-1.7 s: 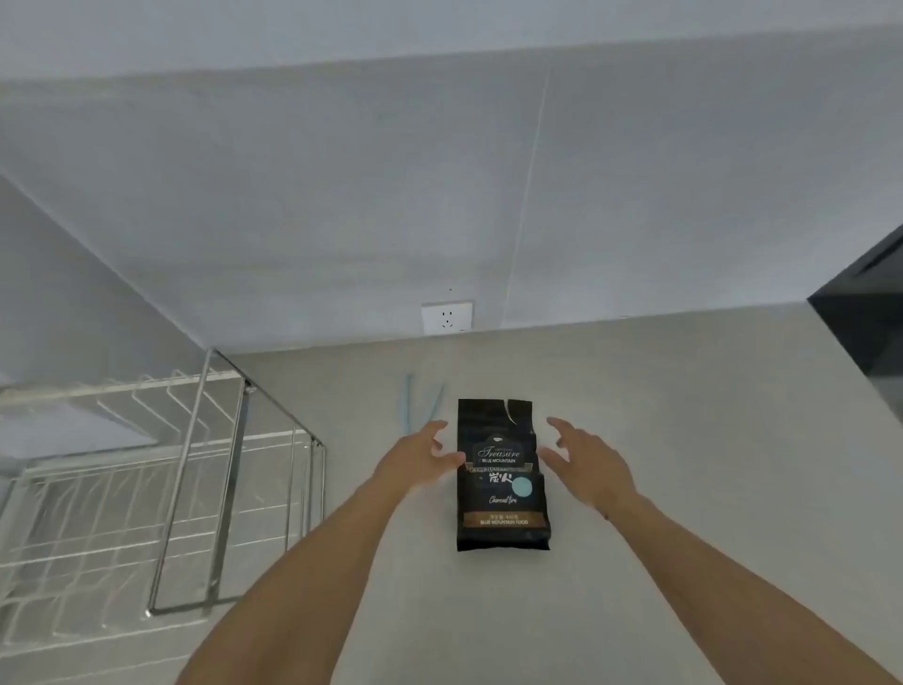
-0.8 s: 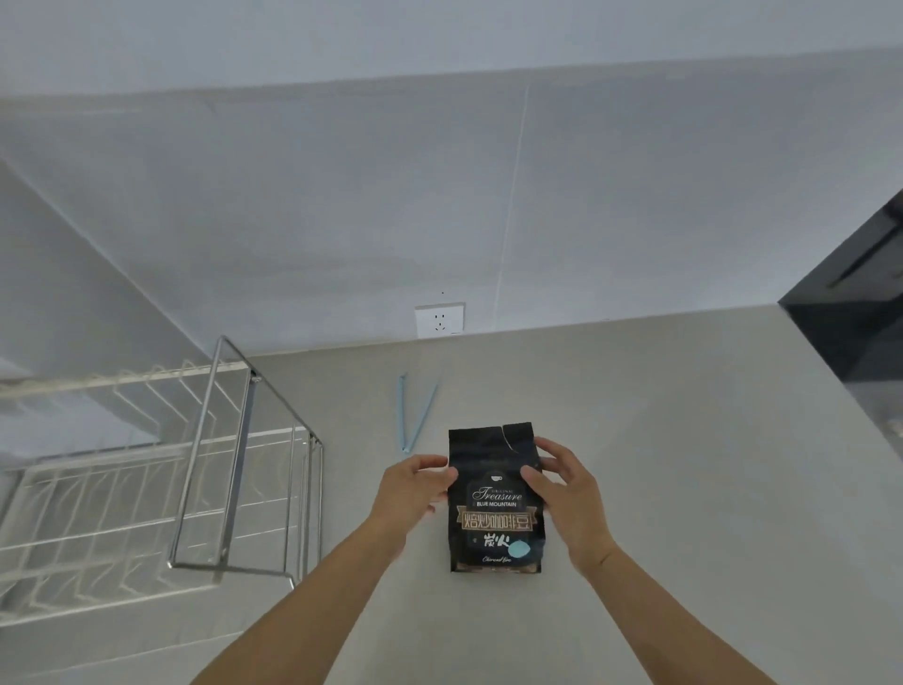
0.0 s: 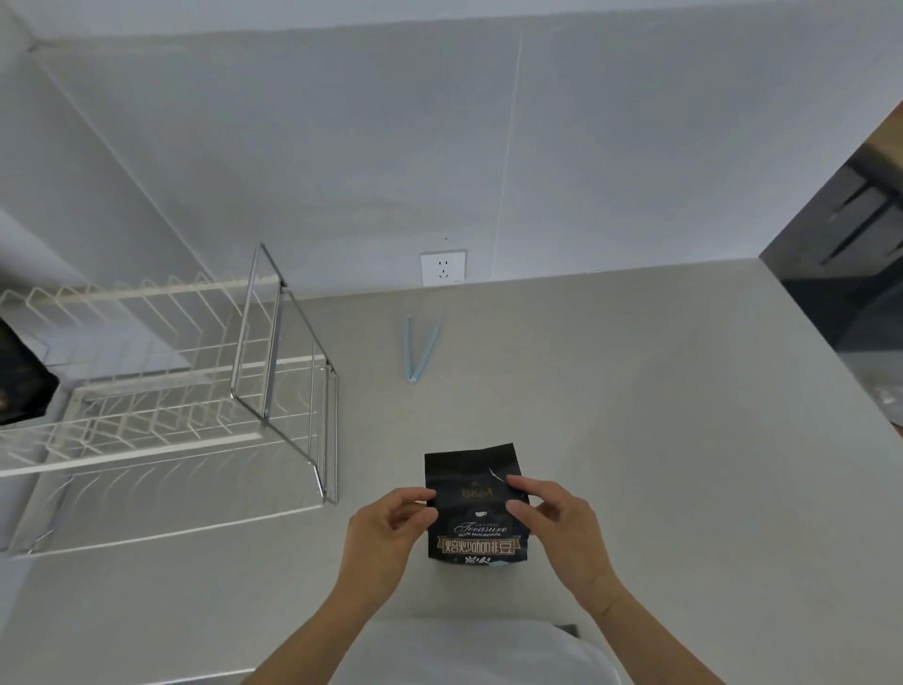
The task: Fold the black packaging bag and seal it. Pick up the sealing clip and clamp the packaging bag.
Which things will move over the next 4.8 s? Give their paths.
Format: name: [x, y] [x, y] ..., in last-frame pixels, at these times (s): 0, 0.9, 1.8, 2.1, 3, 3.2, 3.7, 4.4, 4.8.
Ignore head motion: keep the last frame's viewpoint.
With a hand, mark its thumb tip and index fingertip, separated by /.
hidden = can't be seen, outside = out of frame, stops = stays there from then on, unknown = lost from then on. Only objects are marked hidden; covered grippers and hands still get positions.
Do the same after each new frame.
small black coffee bag: [477, 508] [471, 535] [476, 542] [473, 532] stops
light blue sealing clip: [419, 352] [419, 352] [419, 352] [419, 352] [419, 352] [419, 352] [422, 413] [461, 480] [472, 487]
left hand: [431, 511]/[437, 498] [448, 527]/[450, 517] [469, 524]/[433, 529] [428, 518]/[435, 514] [420, 419]/[406, 401] [428, 401]/[410, 366] [405, 437]/[404, 435] [408, 517]/[414, 505] [424, 515]/[424, 499]
right hand: [511, 507]/[509, 482] [487, 526]/[483, 518] [489, 534]/[527, 536] [508, 530]/[517, 525] [493, 527]/[490, 497] [493, 527]/[491, 496] [493, 525]/[491, 500] [493, 519]/[492, 505] [493, 520]/[492, 511]

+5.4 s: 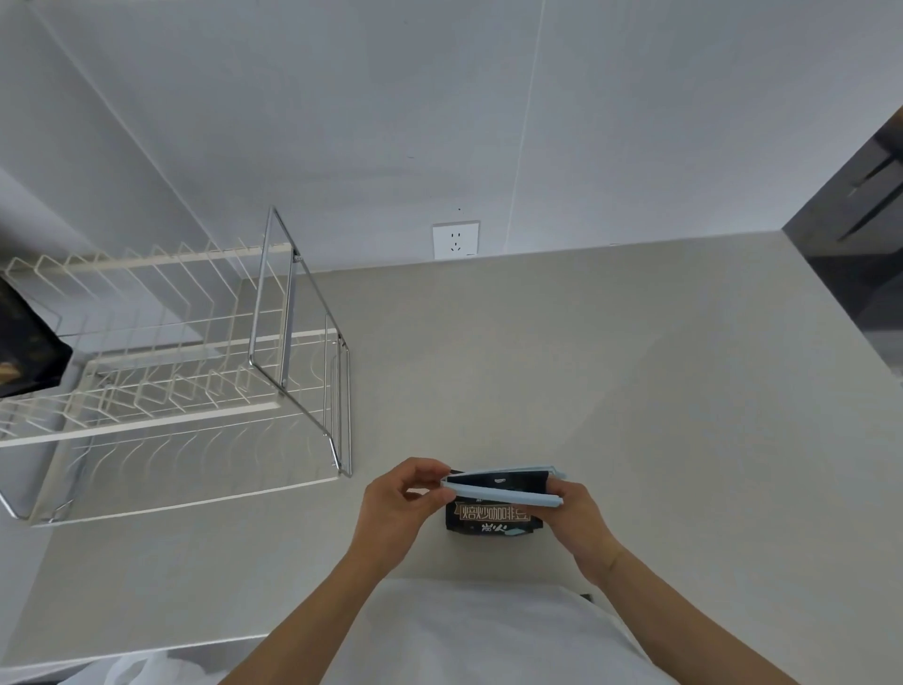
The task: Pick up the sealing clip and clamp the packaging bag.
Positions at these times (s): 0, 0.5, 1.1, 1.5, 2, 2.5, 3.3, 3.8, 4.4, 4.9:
small black coffee bag: [494, 508] [496, 513] [513, 511] [516, 512] [515, 505] [513, 505] [516, 510] [522, 508] [510, 506] [476, 506]
light blue sealing clip: [504, 487] [504, 492] [534, 488] [539, 485] [534, 479] [533, 479] [537, 488] [544, 492] [522, 492] [467, 489]
left hand: [451, 493]/[450, 474] [474, 503]/[476, 474] [537, 500]/[529, 473] [536, 492]/[531, 473] [526, 485]/[526, 469] [526, 486]/[522, 470] [528, 476]/[534, 475] [526, 481]/[535, 484] [507, 480]/[511, 471] [457, 490]/[458, 468]
right hand: [518, 502]/[512, 483] [514, 505]/[511, 483] [518, 504]/[512, 483] [516, 502]/[516, 478] [551, 487]/[552, 469] [548, 488]/[555, 479] [533, 495]/[535, 476] [529, 496]/[534, 477] [524, 498]/[528, 481] [471, 488]/[469, 474]

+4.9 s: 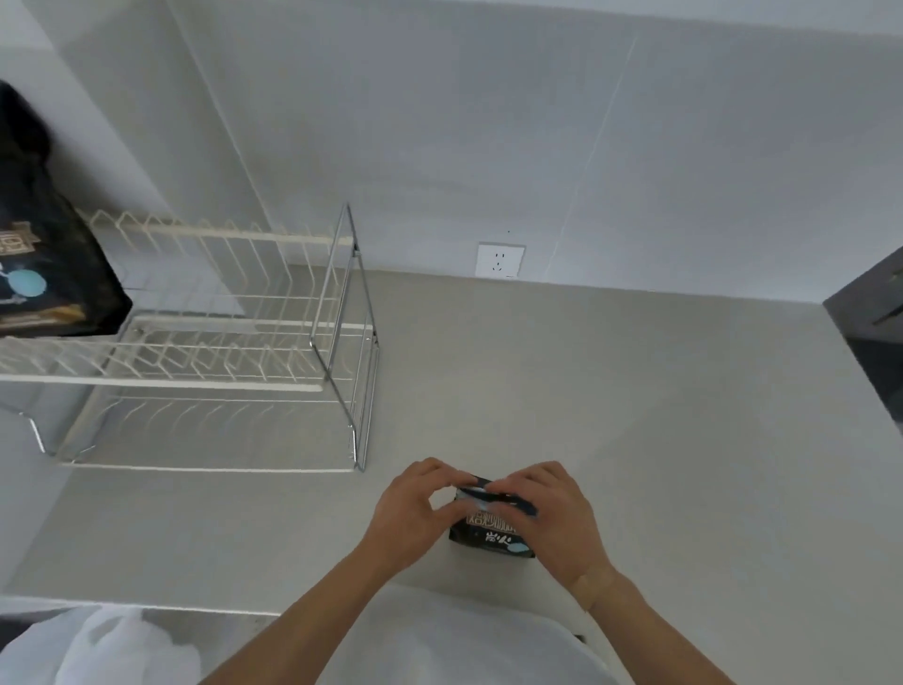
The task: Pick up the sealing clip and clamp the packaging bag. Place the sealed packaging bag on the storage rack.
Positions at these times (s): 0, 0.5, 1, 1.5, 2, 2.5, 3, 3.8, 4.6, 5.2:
small black coffee bag: [490, 523] [483, 521] [484, 527] [484, 530] [478, 530] [479, 531] [484, 535] [534, 544] [498, 528] [515, 528]
light blue sealing clip: [485, 504] [477, 503] [476, 506] [477, 515] [468, 516] [468, 517] [474, 525] [556, 535] [505, 522] [520, 520]
left hand: [473, 503]/[477, 481] [473, 496]/[477, 482] [473, 502]/[478, 486] [455, 516]/[458, 500] [455, 509]/[456, 503] [459, 517]/[459, 505] [466, 522]/[464, 510] [544, 517]/[548, 515] [468, 570]/[458, 506] [476, 553]/[473, 490]
right hand: [488, 504]/[487, 489] [483, 495]/[479, 496] [485, 502]/[482, 505] [486, 512]/[482, 503] [469, 512]/[466, 514] [469, 512]/[467, 508] [482, 532]/[485, 519] [538, 541]/[545, 518] [523, 575]/[538, 506] [532, 572]/[552, 516]

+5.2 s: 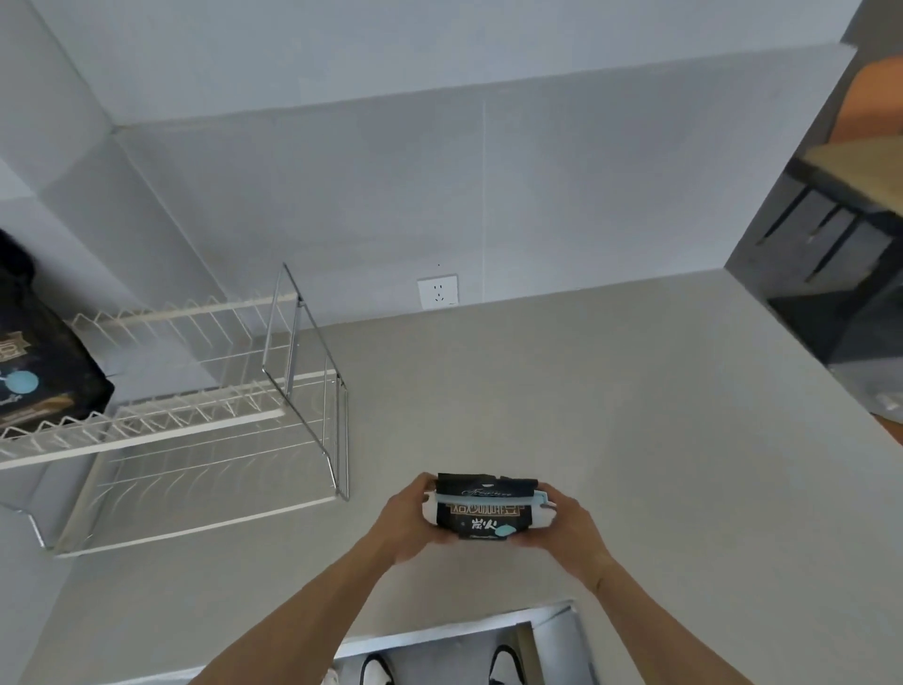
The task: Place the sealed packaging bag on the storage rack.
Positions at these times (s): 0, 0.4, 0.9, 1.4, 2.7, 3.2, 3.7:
small black coffee bag: [485, 508] [459, 421] [250, 232] [54, 293] [130, 357] [139, 333] [144, 335]
light blue sealing clip: [488, 500] [468, 405] [255, 199] [53, 273] [138, 342] [146, 316] [153, 319]
left hand: [455, 540]/[445, 487] [419, 459]/[410, 406] [193, 296]/[174, 225] [29, 354]/[2, 290] [91, 321]/[97, 309] [98, 291]/[109, 287] [110, 306]/[112, 281]
right hand: [506, 542]/[513, 488] [483, 467]/[500, 409] [275, 286]/[297, 231] [83, 320]/[100, 276] [155, 372]/[180, 326] [160, 344]/[186, 305] [167, 349]/[193, 304]

